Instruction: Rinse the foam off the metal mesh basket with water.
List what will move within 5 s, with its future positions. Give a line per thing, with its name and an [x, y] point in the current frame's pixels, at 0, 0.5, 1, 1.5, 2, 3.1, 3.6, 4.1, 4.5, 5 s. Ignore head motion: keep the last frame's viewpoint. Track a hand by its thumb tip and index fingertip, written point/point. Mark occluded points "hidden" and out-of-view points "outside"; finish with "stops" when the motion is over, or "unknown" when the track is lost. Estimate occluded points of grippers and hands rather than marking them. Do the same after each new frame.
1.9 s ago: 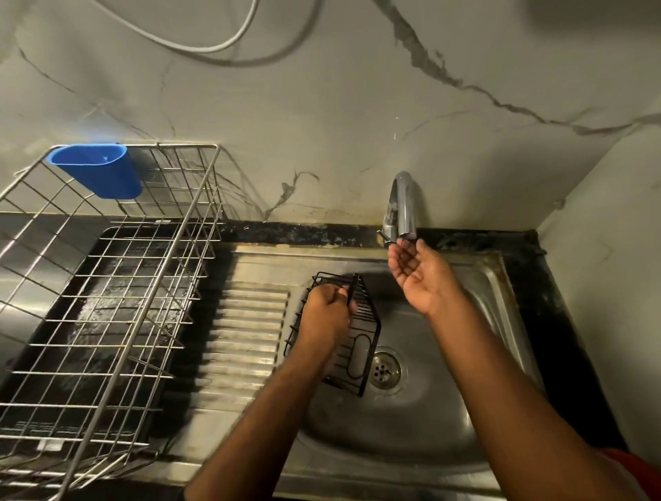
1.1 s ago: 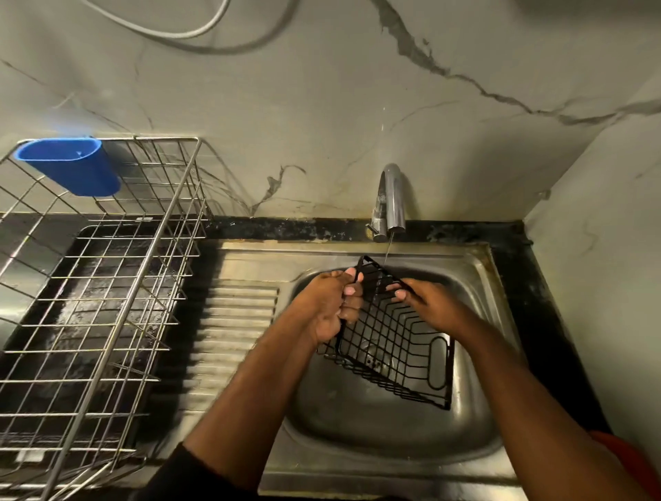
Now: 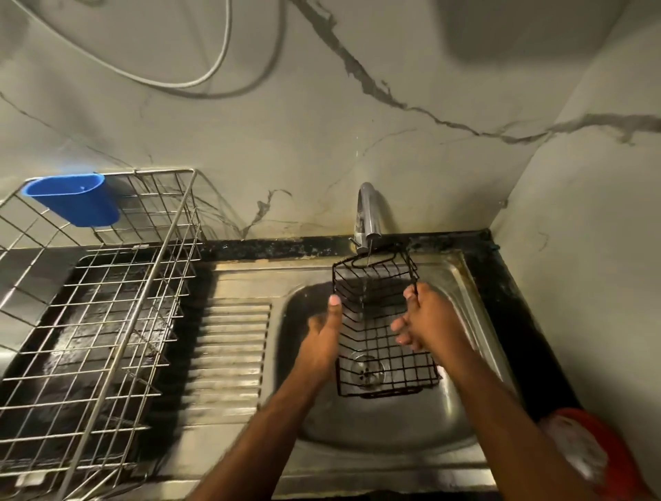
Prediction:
black wire mesh basket: [382, 326] [386, 330] [393, 328] [373, 333] [382, 339] [403, 338] [390, 337] [365, 338] [360, 339] [352, 336]
left hand: [336, 292]/[324, 310] [342, 339]/[351, 350] [346, 321]/[354, 334] [321, 321]/[329, 330] [330, 328]/[332, 344] [347, 325]/[358, 337] [338, 327]/[343, 344] [302, 318]/[322, 338] [304, 332]/[317, 346] [291, 332]/[308, 348]
right hand: [412, 286]/[400, 296] [418, 300]/[413, 297] [431, 316]/[441, 295] [405, 324]/[412, 301] [420, 328]/[433, 301] [443, 328]/[460, 305] [431, 325]/[447, 300] [408, 326]/[422, 298] [402, 327]/[414, 298] [394, 331]/[401, 296]

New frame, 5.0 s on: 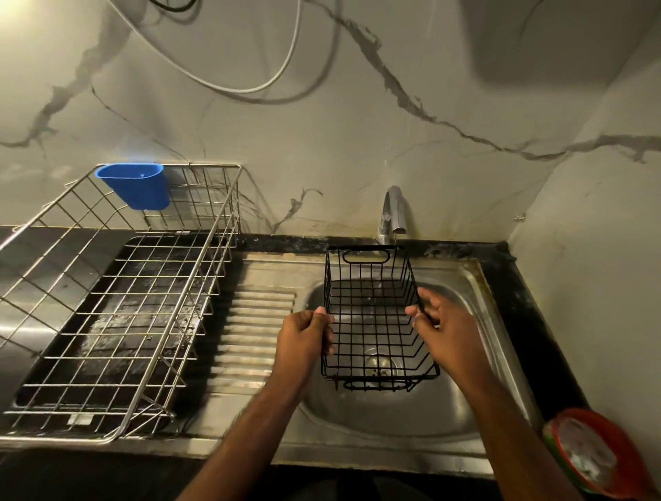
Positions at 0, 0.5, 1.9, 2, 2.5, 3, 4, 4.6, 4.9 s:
black wire mesh basket: [375, 317] [373, 316] [372, 302] [371, 300] [374, 290] [373, 285] [365, 278] stops
left hand: [320, 308]/[335, 324] [315, 307]/[333, 325] [344, 312]/[339, 327] [344, 311]/[340, 324] [348, 310]/[348, 310] [346, 308]/[348, 305] [352, 300]/[349, 297] [350, 301]/[353, 302] [354, 307]/[351, 301]
right hand: [414, 315]/[422, 286] [413, 311]/[418, 282] [414, 295]/[414, 269] [415, 293]/[413, 267] [418, 280]/[414, 256] [416, 275]/[414, 252] [411, 265]/[408, 247] [412, 261]/[409, 244] [407, 260]/[404, 244]

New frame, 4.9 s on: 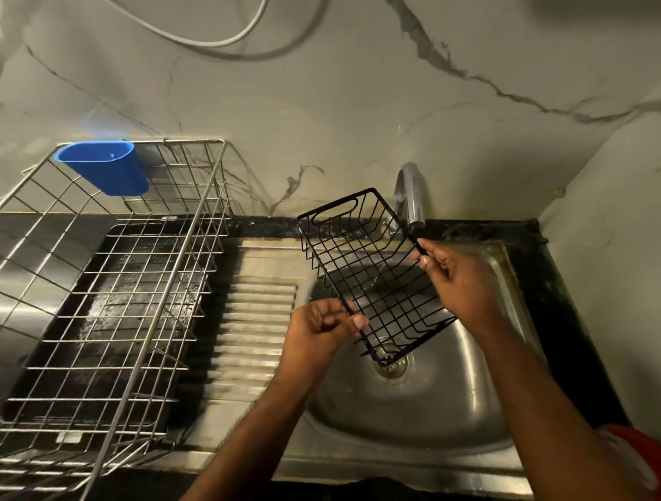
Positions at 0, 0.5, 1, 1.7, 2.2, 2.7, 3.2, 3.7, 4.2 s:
black wire mesh basket: [373, 277] [368, 271] [362, 264] [356, 251] [346, 248] [342, 240] [346, 238] [352, 244] [412, 289]
left hand: [362, 320]/[358, 312] [361, 314]/[357, 306] [360, 308]/[353, 299] [354, 294]/[345, 282] [346, 293]/[338, 282] [336, 286]/[329, 276] [344, 281]/[335, 271] [335, 289]/[332, 277] [352, 314]/[367, 308]
right hand: [425, 258]/[421, 237] [420, 252]/[417, 231] [412, 243]/[409, 226] [400, 249]/[400, 222] [391, 241]/[398, 206] [414, 233]/[394, 210] [435, 200]/[392, 210] [419, 210]/[394, 214] [444, 275]/[455, 262]

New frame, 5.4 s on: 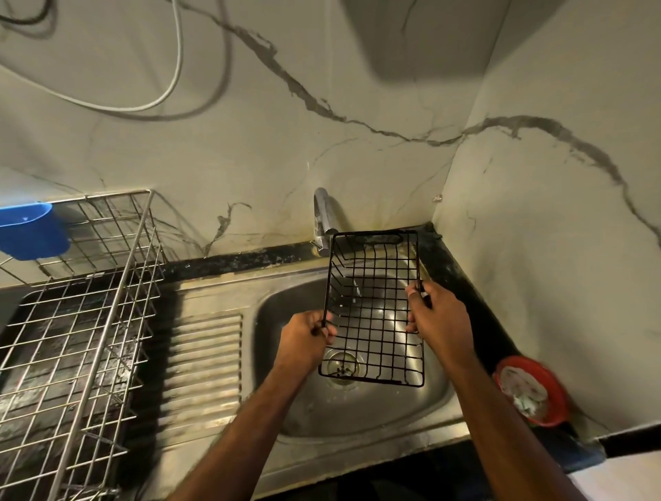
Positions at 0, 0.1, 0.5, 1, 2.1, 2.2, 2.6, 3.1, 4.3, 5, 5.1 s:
black wire mesh basket: [374, 308] [375, 307] [367, 306] [365, 305] [368, 298] [367, 298] [363, 300] [362, 298] [364, 294] stops
left hand: [321, 329]/[335, 323] [324, 330]/[337, 324] [317, 328]/[330, 321] [316, 326]/[328, 321] [318, 314]/[332, 308] [318, 313]/[330, 307] [311, 314]/[323, 306] [309, 310]/[320, 303] [311, 309]/[321, 300] stops
right hand: [412, 286]/[410, 287] [412, 287]/[410, 288] [404, 286]/[402, 284] [403, 286]/[399, 282] [405, 285]/[401, 285] [405, 286]/[400, 286] [400, 288]/[395, 290] [400, 286]/[394, 289] stops

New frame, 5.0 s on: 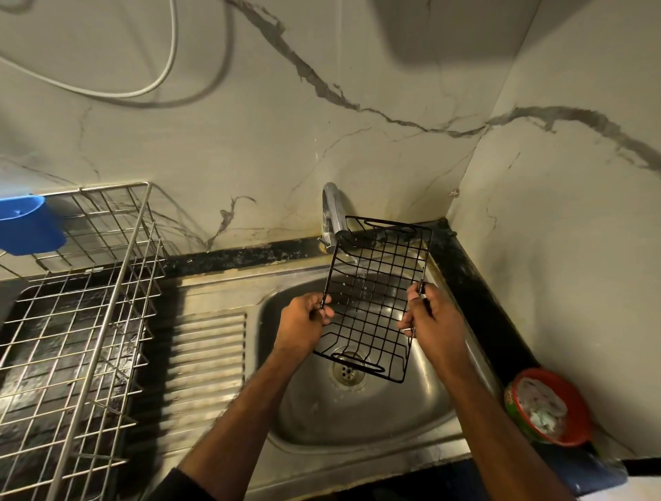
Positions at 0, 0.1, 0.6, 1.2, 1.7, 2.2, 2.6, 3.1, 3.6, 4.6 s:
black wire mesh basket: [374, 296] [374, 297] [376, 293] [381, 287] [380, 284] [385, 279] [385, 270] stops
left hand: [317, 311]/[328, 299] [318, 310]/[328, 299] [321, 304]/[329, 291] [332, 298]/[338, 282] [329, 292]/[335, 277] [330, 284]/[336, 273] [325, 273]/[335, 267] [327, 279]/[335, 268] [326, 282]/[335, 271] [329, 284]/[337, 271]
right hand: [413, 290]/[406, 294] [413, 290]/[405, 294] [415, 291]/[407, 298] [418, 286]/[409, 292] [415, 284]/[407, 286] [416, 282]/[407, 287] [414, 280]/[405, 289] [411, 277]/[403, 286] [410, 280]/[415, 281] [419, 268]/[420, 269]

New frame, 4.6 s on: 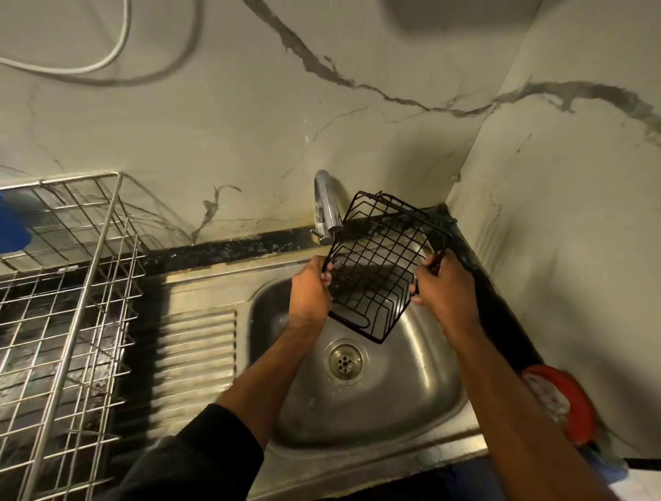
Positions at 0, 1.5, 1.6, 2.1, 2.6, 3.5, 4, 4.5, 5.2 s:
black wire mesh basket: [385, 264] [403, 268] [406, 269] [421, 278] [402, 279] [388, 278] [396, 277] [405, 275] [388, 279]
left hand: [323, 281]/[331, 266] [316, 269]/[333, 267] [319, 268]/[335, 264] [333, 263]/[354, 259] [313, 264]/[334, 262] [299, 265]/[316, 262] [302, 259]/[318, 259] [310, 253]/[327, 257] [319, 278]/[316, 266]
right hand: [420, 265]/[421, 265] [474, 249]/[462, 261] [478, 253]/[468, 263] [496, 270]/[489, 278] [474, 270]/[465, 277] [461, 268]/[453, 277] [471, 270]/[463, 279] [480, 267]/[472, 276] [463, 270]/[455, 282]

